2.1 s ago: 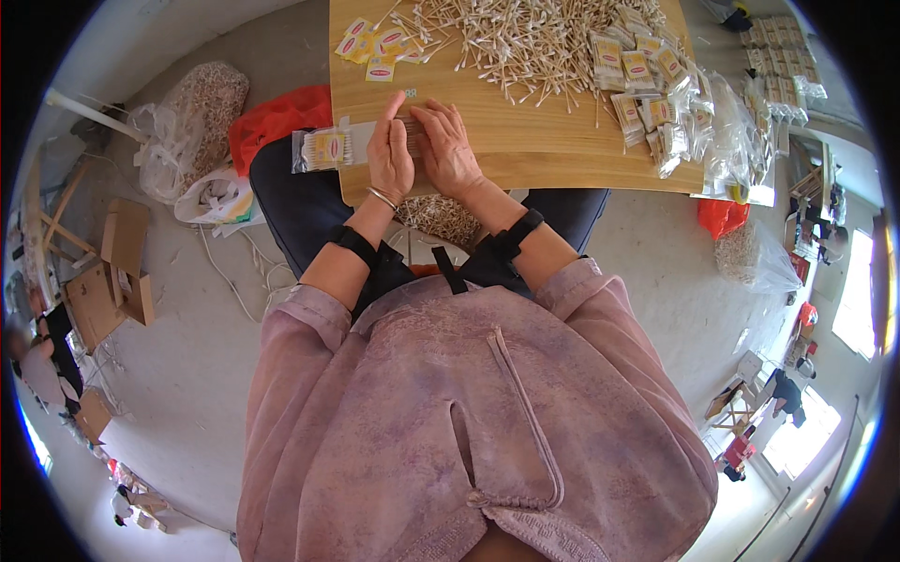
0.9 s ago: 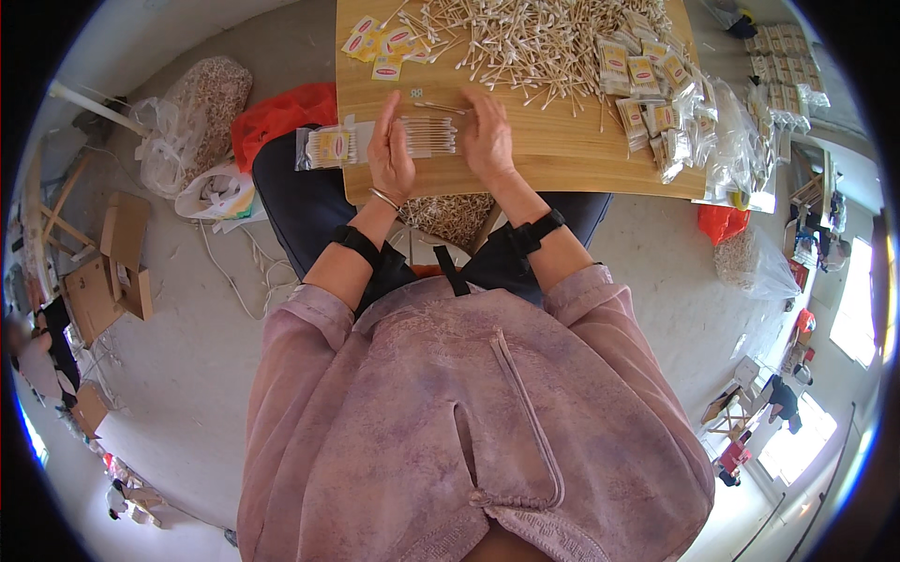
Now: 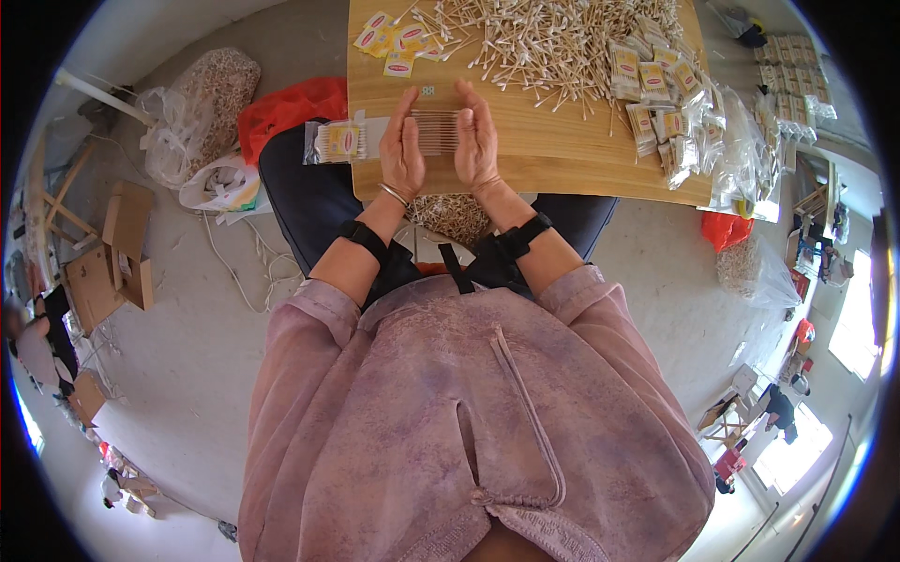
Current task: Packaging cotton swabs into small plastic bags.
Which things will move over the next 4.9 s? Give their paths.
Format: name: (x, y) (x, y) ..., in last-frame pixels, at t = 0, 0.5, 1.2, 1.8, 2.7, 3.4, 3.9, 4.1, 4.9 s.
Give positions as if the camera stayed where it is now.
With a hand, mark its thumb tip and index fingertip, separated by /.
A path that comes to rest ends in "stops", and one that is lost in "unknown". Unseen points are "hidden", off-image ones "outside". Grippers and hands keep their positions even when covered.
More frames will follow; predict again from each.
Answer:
left hand: (408, 119)/(412, 93) (402, 117)/(411, 93) (400, 117)/(408, 93) (398, 121)/(401, 94) (400, 117)/(411, 96) (394, 115)/(405, 94) (397, 115)/(408, 95) (389, 114)/(406, 94) (413, 127)/(413, 111)

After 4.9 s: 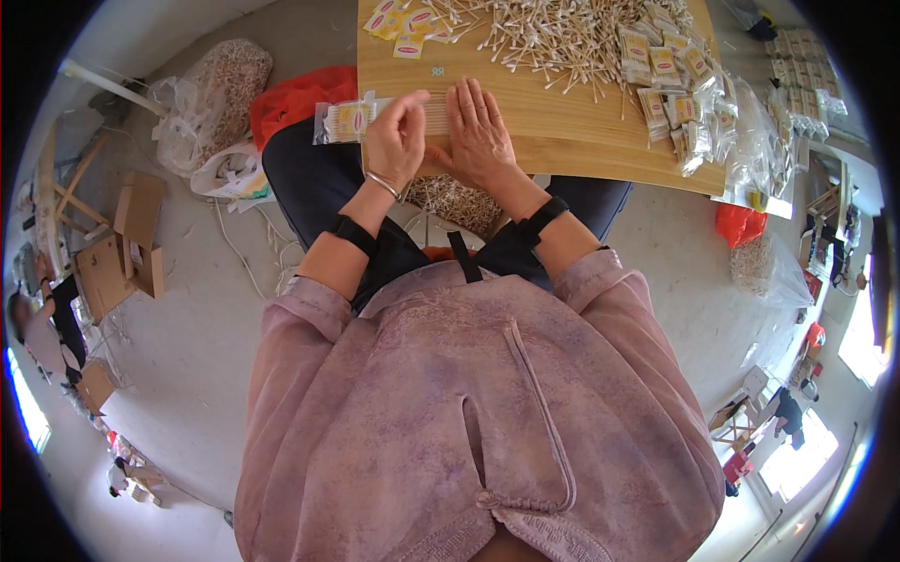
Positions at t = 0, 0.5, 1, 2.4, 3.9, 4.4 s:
left hand: (421, 110)/(421, 94) (444, 154)/(440, 129) (444, 152)/(437, 127) (444, 136)/(437, 113) (440, 136)/(437, 94) (426, 91)/(422, 89)
right hand: (425, 148)/(454, 90) (444, 137)/(454, 87) (442, 141)/(454, 88) unknown

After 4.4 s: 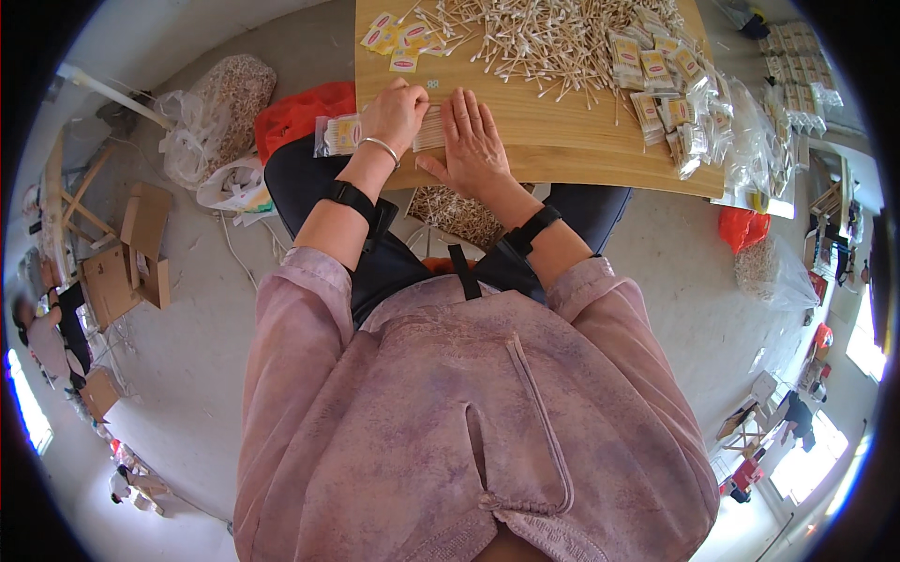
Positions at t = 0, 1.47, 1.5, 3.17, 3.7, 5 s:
single wooden cotton swab: (426, 103) (430, 82) stops
left hand: (425, 104)/(421, 102) (394, 108)/(404, 90) (395, 110)/(405, 91) (402, 134)/(402, 96) (401, 135)/(410, 92) (403, 117)/(415, 97)

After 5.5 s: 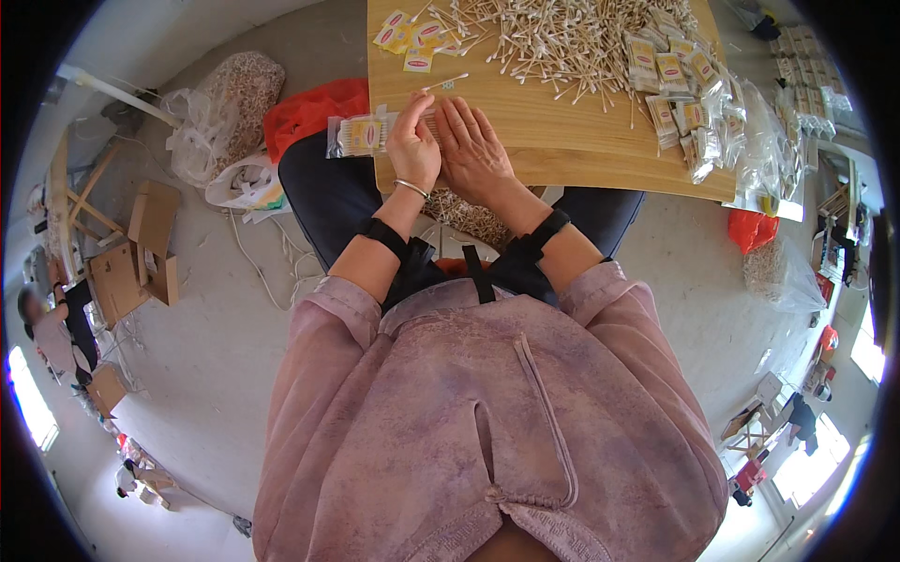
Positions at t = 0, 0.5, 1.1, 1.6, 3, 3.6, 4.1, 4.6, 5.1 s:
row of wooden cotton swabs: (433, 125) (438, 131) (439, 131) (438, 131) (420, 131) (417, 129) (422, 127) (408, 129) (400, 130)
left hand: (420, 119)/(429, 97) (433, 128)/(434, 113) (430, 131)/(434, 114) (428, 128)/(432, 111) (404, 123)/(408, 96) (399, 119)/(403, 95) (373, 112)/(372, 92) (352, 108)/(358, 121) (353, 110)/(362, 123)
right hand: (440, 154)/(441, 112) (439, 151)/(445, 107) (438, 151)/(446, 109) (434, 166)/(447, 117) (416, 163)/(431, 115) (418, 156)/(430, 110) (417, 154)/(434, 106) (404, 158)/(421, 107) unknown

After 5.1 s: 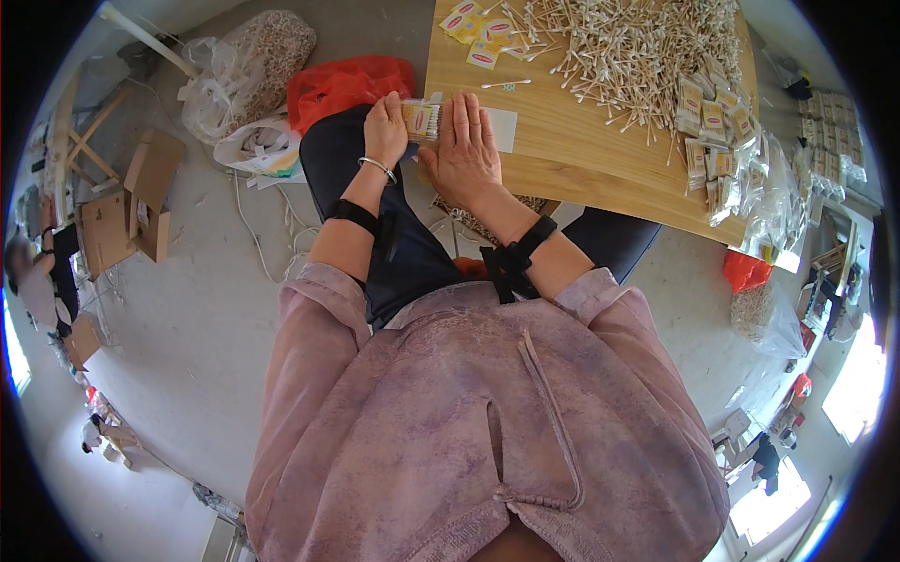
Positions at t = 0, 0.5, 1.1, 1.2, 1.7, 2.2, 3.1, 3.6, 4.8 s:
row of wooden cotton swabs: (443, 120) (435, 120) (434, 119) (433, 119) (421, 116) (417, 117) (408, 118) stops
single wooden cotton swab: (506, 84) (506, 84) (506, 84) (506, 84) (506, 84) (506, 84) (524, 141) hidden hidden
small bunch of wooden cotton swabs: hidden hidden hidden hidden hidden hidden (591, 94) (521, 115) (512, 122)
left hand: (396, 90)/(400, 105) (396, 89)/(396, 103) (395, 90)/(397, 106) (395, 91)/(399, 106) (397, 93)/(401, 105) (392, 94)/(391, 106) (510, 150)/(512, 135) (507, 143)/(510, 109) (510, 148)/(509, 132)

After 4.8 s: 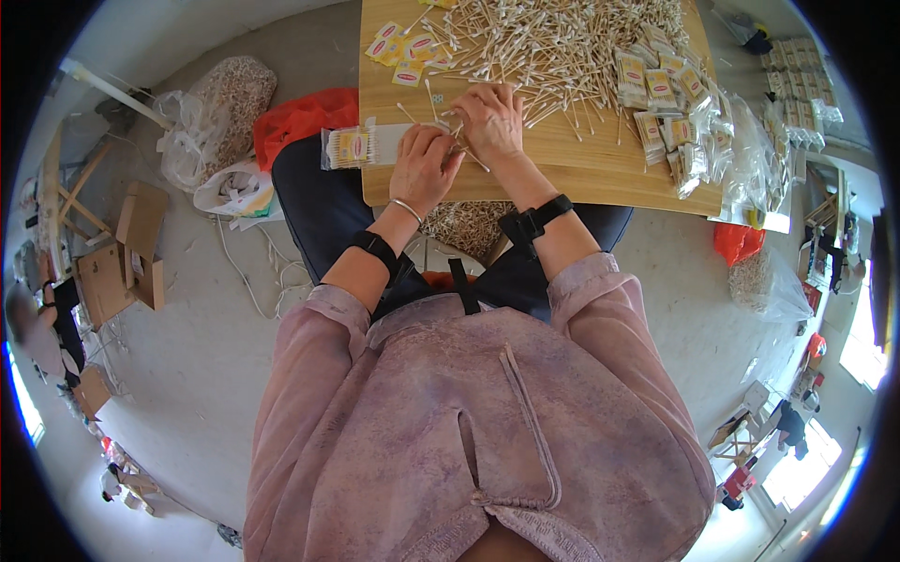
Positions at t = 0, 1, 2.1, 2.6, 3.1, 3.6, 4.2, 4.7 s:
left hand: (457, 158)/(452, 142) (432, 140)/(437, 128) (426, 154)/(434, 148) (442, 152)/(429, 117) (442, 150)/(425, 110) (441, 152)/(427, 115) (444, 154)/(439, 120) (444, 152)/(438, 120)
right hand: (458, 113)/(456, 107) (476, 158)/(475, 143) (478, 132)/(473, 124) (495, 144)/(486, 118) (479, 137)/(475, 124) (485, 140)/(482, 131) (483, 120)/(474, 105) (502, 135)/(496, 114)

